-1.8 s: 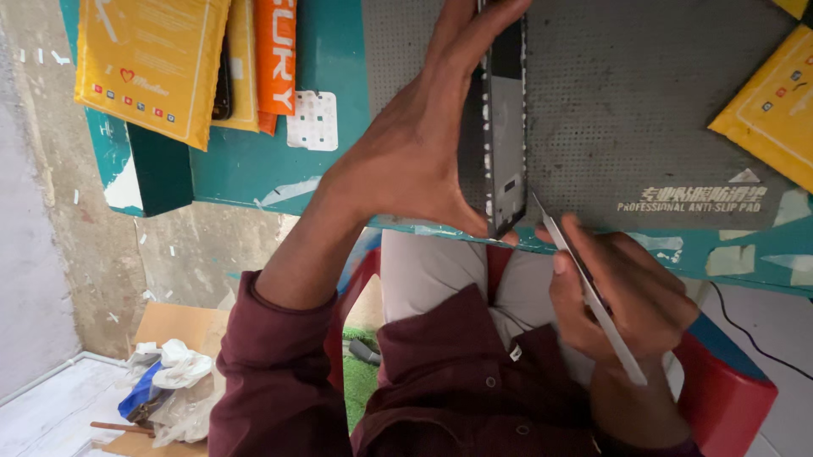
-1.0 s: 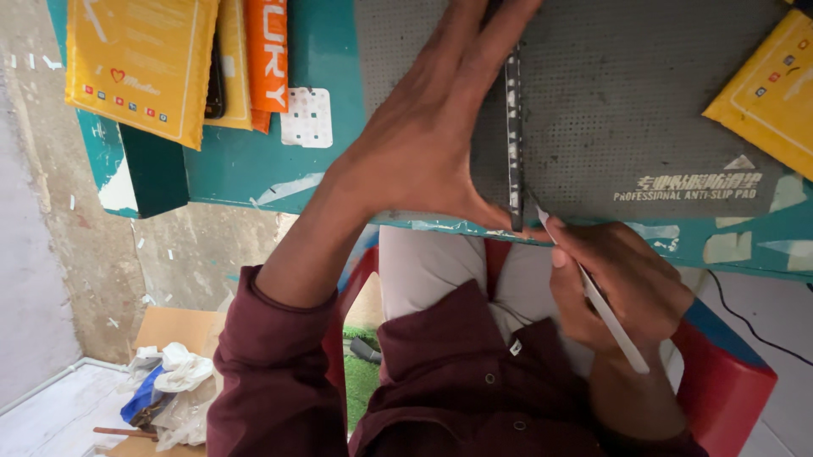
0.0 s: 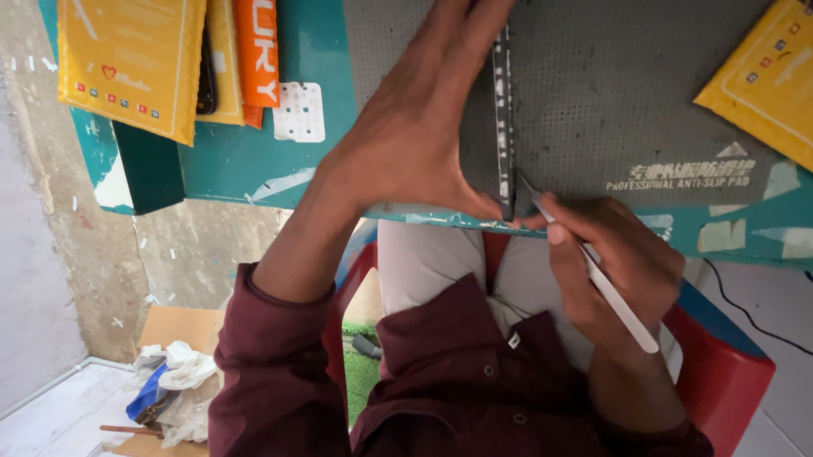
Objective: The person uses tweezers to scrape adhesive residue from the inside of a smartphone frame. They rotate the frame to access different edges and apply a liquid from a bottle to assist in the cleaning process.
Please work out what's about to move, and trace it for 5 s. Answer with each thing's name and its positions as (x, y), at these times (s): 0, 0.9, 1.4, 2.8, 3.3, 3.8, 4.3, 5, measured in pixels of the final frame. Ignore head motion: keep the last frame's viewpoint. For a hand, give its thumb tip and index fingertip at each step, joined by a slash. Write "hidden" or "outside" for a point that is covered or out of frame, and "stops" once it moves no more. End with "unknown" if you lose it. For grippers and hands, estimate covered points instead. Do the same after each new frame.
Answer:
black and grey smartphone frame: (503, 108) (496, 109) (495, 100) (499, 91) (497, 93) (439, 156) (415, 187) (425, 189)
silver metal tweezers: (588, 263) (612, 223) outside outside outside outside (581, 10) (554, 22)
left hand: (512, 219)/(491, 3) (494, 224)/outside (481, 231)/outside (502, 239)/outside (498, 233)/outside (448, 279)/(394, 59) (438, 307)/(383, 116) (441, 304)/(403, 118)
right hand: (555, 216)/(551, 195) (570, 185)/(594, 146) (633, 4)/outside outside outside outside (474, 66)/(532, 15) (461, 71)/(514, 17)

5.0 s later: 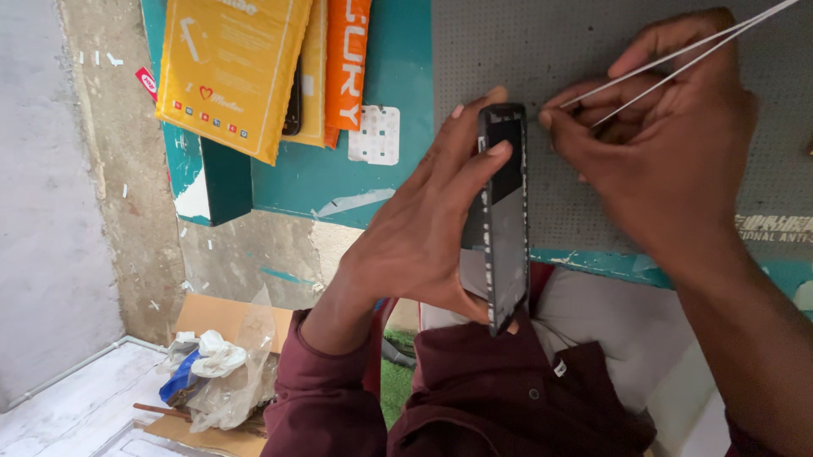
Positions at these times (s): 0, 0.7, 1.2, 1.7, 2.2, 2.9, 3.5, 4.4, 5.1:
black and grey smartphone frame: (507, 213) (517, 214) (512, 221) (518, 207) (522, 159) (515, 151) (510, 148) (511, 158) (511, 164)
silver metal tweezers: (667, 67) (644, 123) (634, 158) (642, 162) (623, 132) (643, 183) (638, 184) (636, 178) (615, 179)
left hand: (508, 325)/(498, 146) (515, 312)/(512, 151) (520, 319)/(507, 159) (521, 300)/(514, 139) (526, 255)/(502, 83) (514, 246)/(487, 66) (515, 242)/(486, 63) (517, 249)/(484, 71) (514, 249)/(491, 79)
right hand: (556, 104)/(628, 60) (558, 153)/(621, 119) (548, 192)/(606, 159) (560, 185)/(619, 155) (559, 159)/(606, 128) (552, 210)/(602, 187) (553, 213)/(603, 193) (552, 213)/(593, 191) (551, 236)/(585, 202)

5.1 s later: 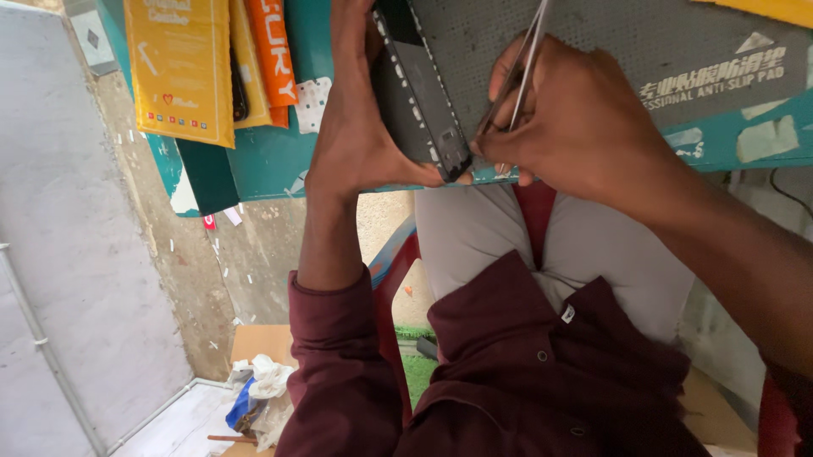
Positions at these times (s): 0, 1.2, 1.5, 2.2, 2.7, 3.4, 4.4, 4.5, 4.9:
black and grey smartphone frame: (420, 84) (396, 137) (388, 137) (389, 120) (384, 120) (342, 189) (332, 193) (321, 185) (319, 141)
silver metal tweezers: (522, 70) (583, 21) (544, 7) (517, 3) (517, 5) outside outside stops
left hand: (464, 175)/(361, 0) (459, 205)/(326, 188) (460, 191)/(339, 184) (460, 175)/(337, 150) (461, 174)/(336, 153) (417, 266)/(223, 232) (392, 270)/(189, 197) (372, 268)/(168, 171) (231, 138)/(258, 18)
right hand: (482, 145)/(505, 103) (496, 76)/(537, 45) (478, 53)/(525, 2) (461, 39)/(503, 4) (466, 40)/outside (510, 22)/outside outside outside outside

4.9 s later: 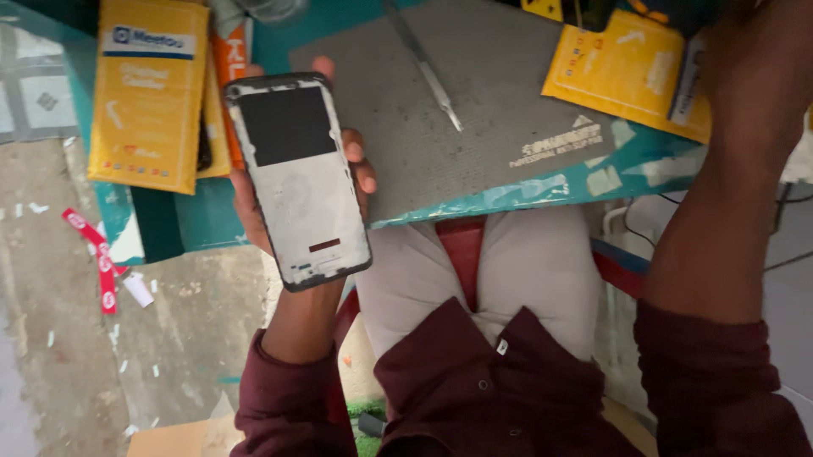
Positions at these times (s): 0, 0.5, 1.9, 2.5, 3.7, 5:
black and grey smartphone frame: (300, 178) (348, 164) (365, 166) (364, 149) (300, 152) (335, 134)
green and black brush: hidden hidden (503, 110) (487, 96) hidden hidden
left hand: (230, 170)/(262, 89) (300, 160)/(329, 75) (331, 143)/(389, 65) (329, 115)/(396, 68) (354, 177)/(233, 116) (394, 192)/(306, 108)
right hand: (739, 15)/(731, 14) (630, 63)/(627, 40) (445, 201)/(426, 202) (446, 126)/(433, 143) unknown

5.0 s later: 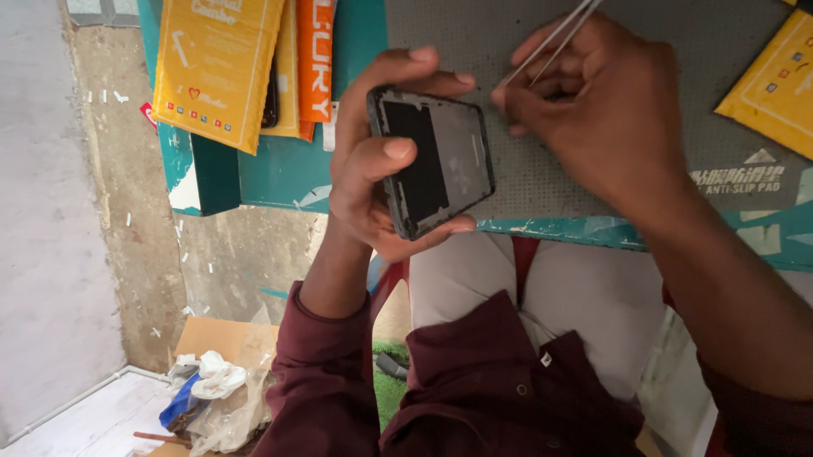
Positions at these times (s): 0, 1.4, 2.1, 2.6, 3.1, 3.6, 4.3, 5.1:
black and grey smartphone frame: (433, 157) (433, 166) (402, 297) (417, 337) (406, 345) (402, 340) (398, 344) (395, 342)
silver metal tweezers: (554, 43) (550, 69) (597, 57) stops
left hand: (484, 227)/(410, 142) (472, 225)/(387, 152) (428, 383)/(284, 391) (430, 428)/(285, 432) (427, 424)/(272, 438) (426, 420)/(277, 436) (429, 418)/(270, 443) (424, 419)/(255, 456)
right hand: (499, 88)/(526, 60) (500, 99)/(534, 67) (577, 110)/(624, 68) (566, 254)/(594, 196) (557, 273)/(591, 223) (553, 260)/(581, 211) (547, 259)/(577, 209) (548, 250)/(571, 203)

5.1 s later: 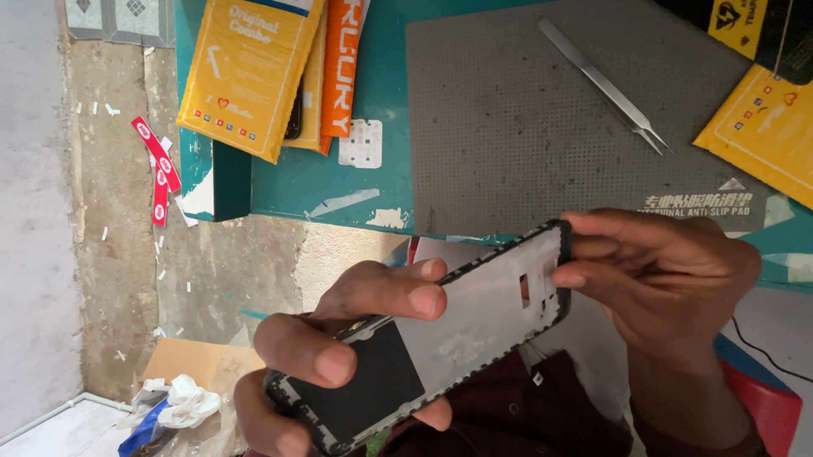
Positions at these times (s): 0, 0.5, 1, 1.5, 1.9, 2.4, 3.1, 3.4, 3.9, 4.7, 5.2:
black and grey smartphone frame: (423, 338) (452, 251) (430, 205) (464, 186) (474, 180) (470, 180) (454, 185) (456, 186) (463, 185) (476, 183) (476, 183)
silver metal tweezers: (606, 86) (606, 86) (603, 89) (630, 140) (601, 128) (596, 134) (589, 144) (590, 154) (581, 153) (595, 178) (597, 177)
left hand: (454, 412)/(298, 438) (469, 330)/(343, 268) (466, 263)/(361, 172) (494, 249)/(450, 126) (499, 245)/(474, 118) (489, 252)/(461, 127) (476, 257)/(431, 142) (471, 257)/(425, 143) (476, 257)/(433, 143) (491, 250)/(464, 136) (488, 253)/(467, 136)
right hand: (561, 256)/(582, 212) (590, 179)/(598, 145) (619, 117)/(640, 107) (557, 155)/(583, 125) (534, 148)/(570, 125) (538, 147)/(567, 126) (537, 154)/(563, 133) (539, 161)/(562, 143) (538, 160)/(562, 144) (540, 186)/(559, 170) (533, 180)/(555, 166)

